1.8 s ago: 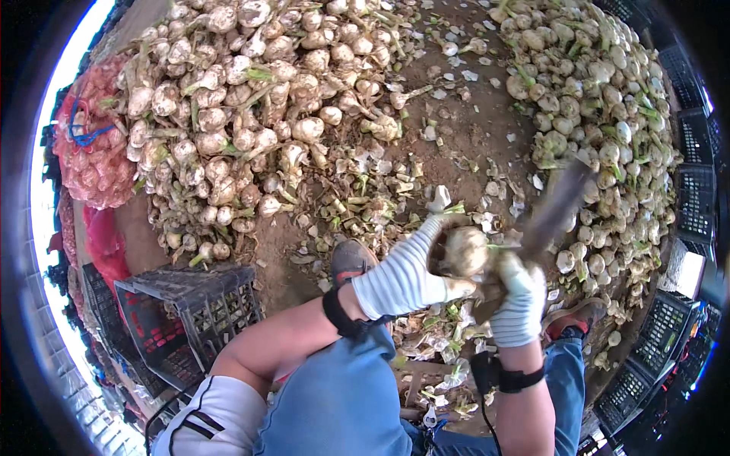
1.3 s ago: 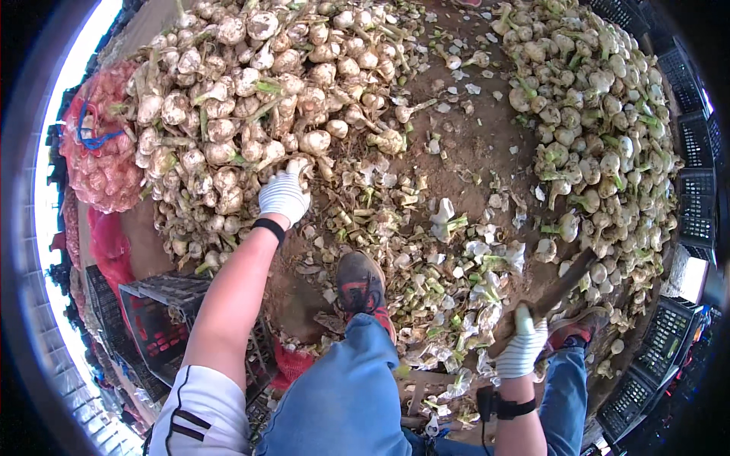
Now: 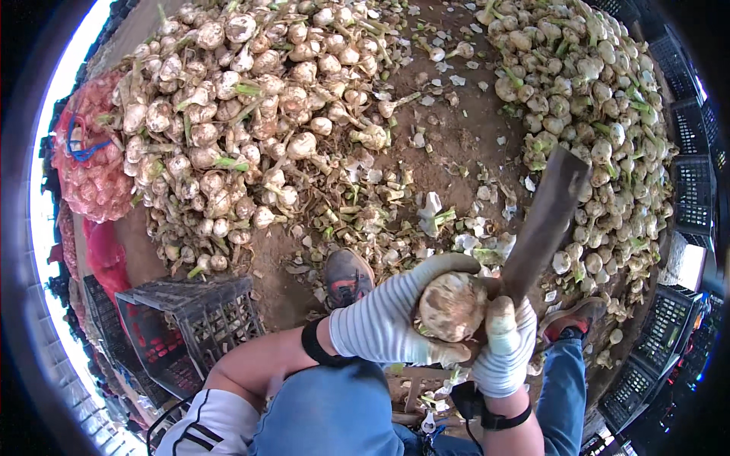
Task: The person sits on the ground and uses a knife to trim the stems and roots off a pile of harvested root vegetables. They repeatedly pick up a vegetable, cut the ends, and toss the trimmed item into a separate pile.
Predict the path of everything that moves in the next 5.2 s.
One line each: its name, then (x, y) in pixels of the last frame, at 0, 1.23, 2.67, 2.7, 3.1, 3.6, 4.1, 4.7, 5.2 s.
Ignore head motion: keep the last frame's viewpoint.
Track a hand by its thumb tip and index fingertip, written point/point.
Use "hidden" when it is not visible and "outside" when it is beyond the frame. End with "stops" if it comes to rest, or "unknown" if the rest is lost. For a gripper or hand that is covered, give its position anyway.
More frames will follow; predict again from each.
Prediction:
cleaver knife with wooden handle: (534, 242) (532, 246) (548, 243) (548, 244) (499, 250) (463, 264) (408, 326) (390, 373) (472, 289)
large white garlic bulb: (452, 306) (397, 331) (423, 263) (420, 259) (422, 251) (423, 257) (415, 270) (423, 295) (418, 321)
left hand: (461, 367)/(474, 263) (450, 325)/(454, 273) (462, 301)/(452, 234) (465, 298)/(453, 230) (459, 288)/(438, 225) (453, 295)/(445, 237) (433, 275)/(442, 258) (442, 319)/(437, 263) (459, 330)/(463, 302)
right hand: (493, 298)/(485, 279) (532, 284)/(533, 279) (495, 278)/(498, 268) (492, 279)/(494, 269) (464, 292)/(468, 275) (470, 296)/(471, 286) (461, 326)/(461, 310) (453, 346)/(455, 326) (485, 303)/(496, 297)

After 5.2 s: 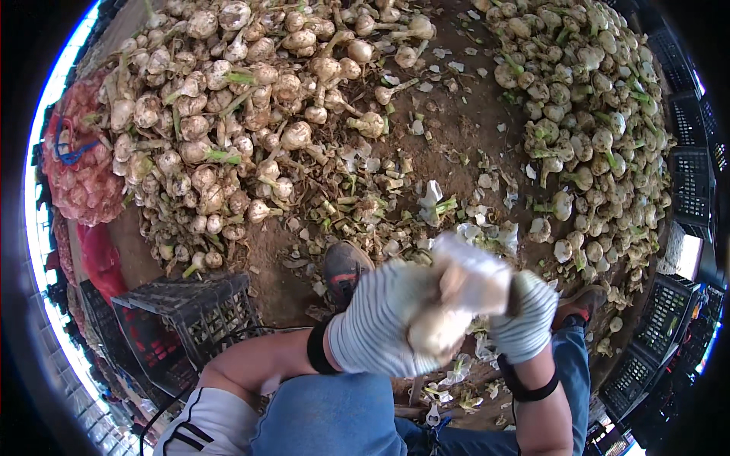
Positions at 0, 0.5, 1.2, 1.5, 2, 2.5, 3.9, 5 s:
cleaver knife with wooden handle: (477, 279) (581, 224) (551, 192) (586, 213) (527, 210) (529, 248) (513, 257) (503, 256)
large white garlic bulb: (438, 326) (451, 314) (456, 308) (429, 267) (423, 243) (417, 248) hidden hidden
dirt-stained garlic bulb: (371, 124) (371, 124) (371, 124) (371, 124) (371, 124) (371, 124) (362, 123) (462, 244)
left hand: (469, 325)/(471, 295) (472, 318)/(472, 294) (472, 339)/(480, 285) (459, 305)/(437, 230) (455, 293)/(420, 198) (443, 301)/(418, 207) (355, 133)/(346, 123) (484, 289)/(472, 212)
right hand: (491, 293)/(502, 287) (507, 288)/(503, 267) (480, 261)/(487, 244) (530, 238)/(529, 232) (489, 255)/(486, 242) (456, 295)/(460, 276) (477, 284)/(479, 283) (488, 292)/(490, 280)

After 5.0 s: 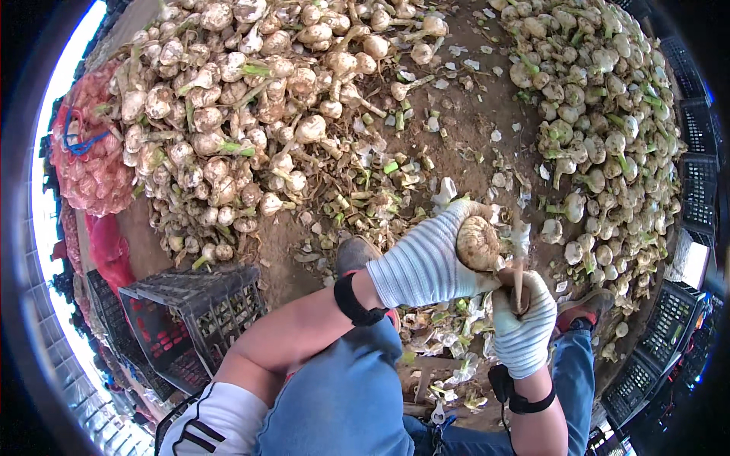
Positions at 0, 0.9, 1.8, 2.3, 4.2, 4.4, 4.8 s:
cleaver knife with wooden handle: (518, 256) (435, 326) (508, 263) (568, 273) (575, 266) (564, 271) (564, 271)
dirt-stained garlic bulb: (479, 243) (477, 267) (467, 290) (472, 260) hidden hidden hidden
left hand: (499, 289)/(489, 211) (485, 297)/(487, 247) (476, 325)/(486, 269) (488, 312)/(483, 217) (532, 195)/(522, 158) (508, 156)/(494, 133) (530, 61)/(542, 62)
right hand: (502, 291)/(504, 280) (483, 334)/(489, 302) (518, 285)/(524, 281) (497, 303)/(499, 291) (544, 278)/(553, 274) (534, 284)/(554, 276) (487, 321)/(458, 257)

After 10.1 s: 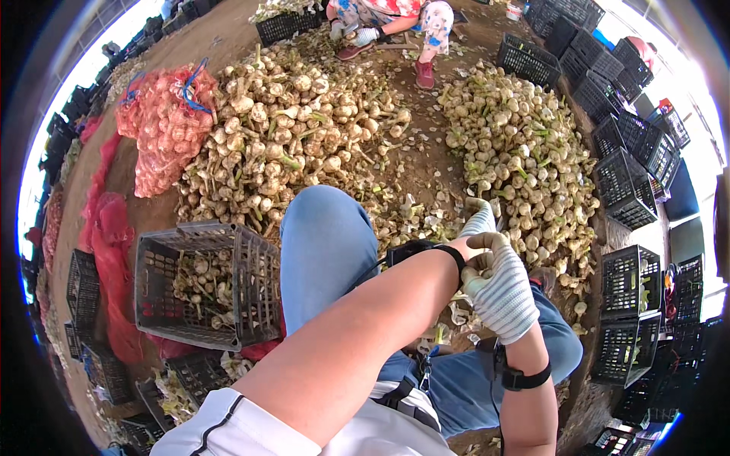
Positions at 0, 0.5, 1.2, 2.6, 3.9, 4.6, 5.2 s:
left hand: (470, 235)/(476, 227) (468, 242)/(473, 234) (470, 272)/(475, 261) (435, 404)/(443, 394) (545, 280)/(532, 269) (470, 225)/(461, 227) (481, 214)/(479, 221)
right hand: (471, 271)/(472, 243) (462, 294)/(470, 272) (481, 297)/(492, 287) (423, 310)/(401, 301) (520, 238)/(523, 225) (458, 194)/(456, 159) (466, 199)/(466, 174)

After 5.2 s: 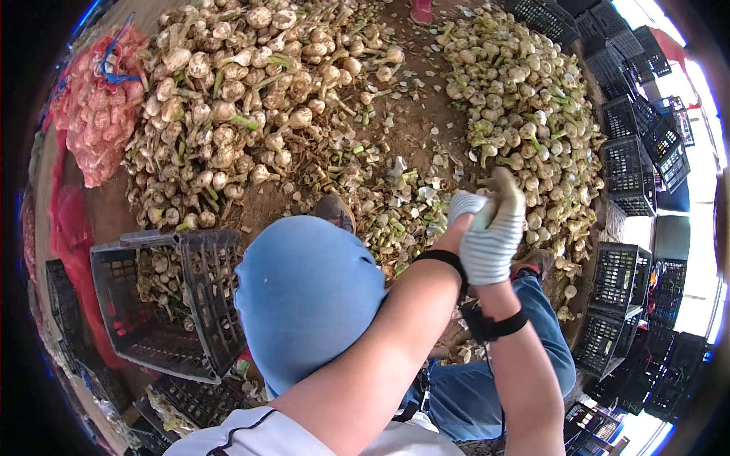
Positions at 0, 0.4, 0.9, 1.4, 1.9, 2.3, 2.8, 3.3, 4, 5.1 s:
cleaver knife with wooden handle: (501, 219) (501, 219) (501, 219) (501, 219) (501, 219) (501, 219) (501, 219) (499, 223) (436, 196) (414, 161)
garlic bulb with long stem: (300, 119) (300, 119) (300, 119) (300, 119) (300, 119) (300, 119) (300, 119) (300, 119) (303, 118) (409, 47)
left hand: (490, 193)/(485, 199) (483, 179)/(478, 184) (483, 189)/(473, 190) (504, 165)/(497, 166) (538, 171)/(536, 162) (346, 72)/(347, 60) (352, 191)/(348, 184) (310, 155)/(301, 144) (311, 124)/(283, 117) (393, 42)/(414, 57)
right hand: (493, 203)/(501, 172) (516, 215)/(533, 184) (498, 228)/(511, 197) (502, 235)/(521, 204) (550, 230)/(576, 211) (481, 233)/(491, 210) (492, 244)/(503, 237) (478, 250)/(498, 245) (427, 247)/(437, 239) (377, 204)/(378, 199)

